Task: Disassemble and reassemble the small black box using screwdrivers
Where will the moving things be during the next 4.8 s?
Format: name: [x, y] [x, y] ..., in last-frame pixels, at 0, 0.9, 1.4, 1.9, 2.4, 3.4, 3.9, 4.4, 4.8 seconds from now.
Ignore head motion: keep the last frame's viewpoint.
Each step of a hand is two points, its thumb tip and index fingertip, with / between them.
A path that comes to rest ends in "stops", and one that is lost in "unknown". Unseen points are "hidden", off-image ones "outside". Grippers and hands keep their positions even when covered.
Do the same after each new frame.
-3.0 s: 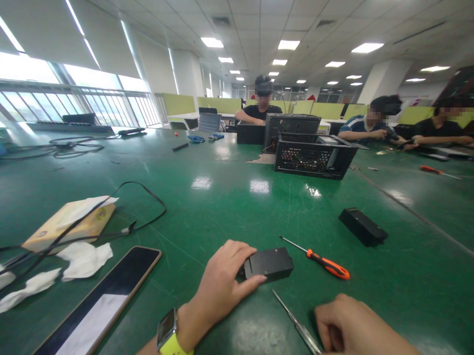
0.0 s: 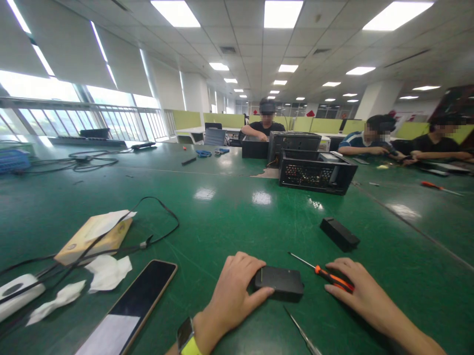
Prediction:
orange and black screwdriver: [327, 275] [341, 275] [309, 247] [309, 262] [309, 260] [323, 278] stops
clear-handled tester screwdriver: [307, 339] [307, 339] [307, 339] [307, 339] [307, 339] [307, 339] [307, 340] [304, 324] [290, 321]
right hand: [329, 281]/[325, 269] [347, 270]/[347, 277] [311, 243]/[307, 234] [309, 237]/[317, 254] [310, 238]/[316, 253] [328, 281]/[328, 281] outside [300, 341]/outside [285, 341]/outside

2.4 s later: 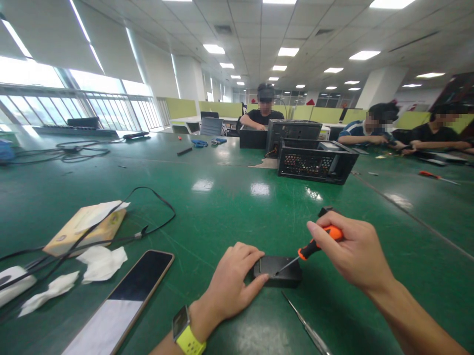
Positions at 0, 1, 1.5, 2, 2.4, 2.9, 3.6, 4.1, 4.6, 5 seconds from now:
small black plastic box: [328, 213] [328, 213] [328, 213] [328, 213] [328, 213] [328, 213] [328, 213] [347, 220] [348, 210] [342, 206]
small black plastic box: [276, 271] [279, 272] [278, 271] [278, 272] [280, 269] [278, 272] [314, 223] [330, 224] stops
orange and black screwdriver: [310, 248] [321, 265] stops
clear-handled tester screwdriver: [308, 328] [308, 328] [305, 325] [302, 310] [288, 307] [304, 328] stops
left hand: [266, 277]/[268, 259] [271, 278]/[269, 261] [270, 278]/[268, 261] [270, 279]/[269, 262] [272, 280]/[269, 256] [273, 280]/[267, 259] [265, 269]/[260, 242] [266, 271]/[265, 250] [266, 272]/[265, 252] [264, 271]/[265, 254]
right hand: [311, 226]/[316, 241] [325, 268]/[325, 268] outside [297, 326]/[322, 342] [282, 326]/[304, 340] [303, 310]/[317, 311] [314, 232]/[319, 229] [347, 223]/[348, 215] [351, 214]/[356, 209] [346, 211]/[350, 204]

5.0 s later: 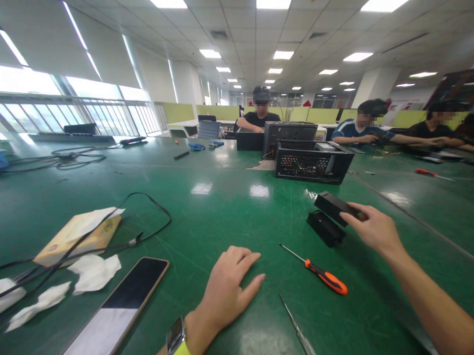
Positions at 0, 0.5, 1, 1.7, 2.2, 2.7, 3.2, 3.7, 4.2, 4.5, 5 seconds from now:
small black plastic box: [336, 208] [271, 267] [264, 273] [271, 273] [270, 275] [267, 275] [267, 276] [267, 278] stops
orange and black screwdriver: [318, 272] [319, 263] [320, 256] [320, 245] [312, 246] [304, 256] [304, 259] [314, 268] [327, 276] [323, 286] [323, 286]
clear-handled tester screwdriver: [300, 334] [300, 334] [300, 334] [300, 334] [300, 334] [300, 334] [300, 334] [300, 334] [300, 334] [301, 345] [301, 325]
left hand: [260, 276]/[262, 259] [260, 276]/[255, 243] [261, 274]/[259, 260] [265, 281]/[264, 264] [266, 282]/[263, 264] [268, 285]/[265, 265] [268, 285]/[264, 264] [267, 285]/[264, 265] [265, 280]/[264, 263] stops
right hand: [343, 212]/[347, 205] [281, 273]/[271, 253] [325, 265]/[326, 263] [321, 237]/[325, 247] [315, 240]/[318, 239] [311, 243]/[313, 251] [314, 258]/[308, 254] [322, 260]/[325, 265] [321, 291]/[333, 295] outside outside

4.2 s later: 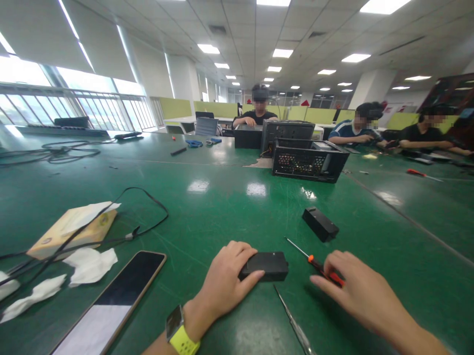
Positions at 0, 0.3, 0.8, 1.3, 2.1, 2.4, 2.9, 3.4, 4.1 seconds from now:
small black plastic box: [264, 266] [264, 265] [263, 265] [263, 263] [264, 263] [262, 265] [283, 290] [380, 246] [370, 237]
orange and black screwdriver: [319, 267] [315, 277] stops
clear-handled tester screwdriver: [296, 326] [293, 331] [294, 312] [280, 305] [276, 336] [276, 333] [281, 332] stops
left hand: [260, 272]/[260, 256] [261, 273]/[259, 256] [261, 273]/[259, 256] [261, 272]/[259, 255] [262, 272]/[258, 254] [262, 275]/[257, 255] [278, 313]/[278, 265] [266, 287]/[261, 245] [265, 282]/[262, 252]
right hand: [313, 282]/[325, 286] outside [315, 349]/[325, 350] [282, 331]/[297, 350] outside [286, 332]/[300, 339] [285, 306]/[281, 278] [375, 238]/[394, 246] [370, 231]/[373, 228]

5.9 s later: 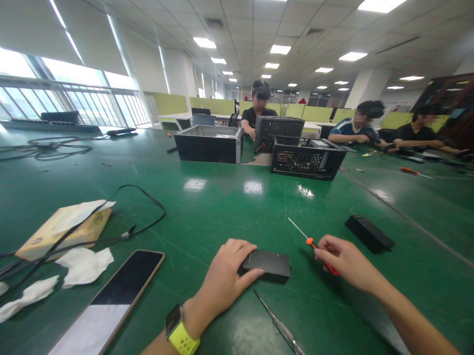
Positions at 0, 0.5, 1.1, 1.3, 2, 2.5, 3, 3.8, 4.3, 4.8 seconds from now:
orange and black screwdriver: [317, 248] [333, 248] [327, 248] [328, 249] [304, 232] [295, 247] [297, 246] [297, 257] [315, 252] [311, 255]
left hand: [261, 272]/[259, 251] [264, 278]/[262, 256] [264, 277]/[262, 255] [265, 278]/[262, 256] [265, 279]/[262, 256] [266, 281]/[264, 257] [266, 281]/[264, 258] [265, 281]/[264, 258] [265, 279]/[263, 259] [265, 278]/[262, 261]
right hand: [314, 251]/[322, 260] [339, 229]/[339, 235] [337, 232]/[337, 235] [338, 234]/[339, 239] [305, 219]/[305, 214] [296, 224]/[302, 240] [298, 224]/[301, 237] [307, 252]/[301, 250] [323, 254]/[321, 251] outside

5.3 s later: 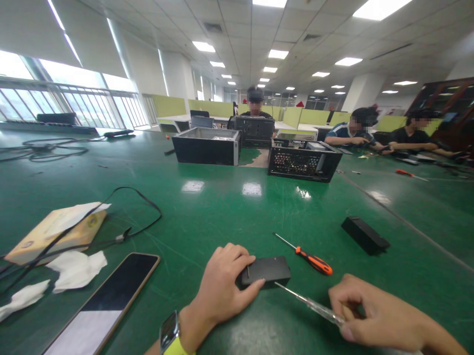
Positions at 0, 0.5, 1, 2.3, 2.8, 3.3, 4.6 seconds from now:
clear-handled tester screwdriver: [317, 308] [327, 296] [331, 294] [310, 286] [314, 287] [323, 295] hidden
left hand: [260, 280]/[257, 263] [260, 281]/[257, 264] [260, 281]/[257, 263] [260, 288]/[260, 263] [252, 274]/[254, 254] [252, 270]/[241, 259] [239, 266]/[241, 240]
right hand: [346, 331]/[355, 334] [355, 323]/[368, 316] [359, 316]/[372, 311] [317, 293]/[323, 301] [334, 312]/[346, 311] [319, 286]/[321, 281] [271, 292]/[266, 265]

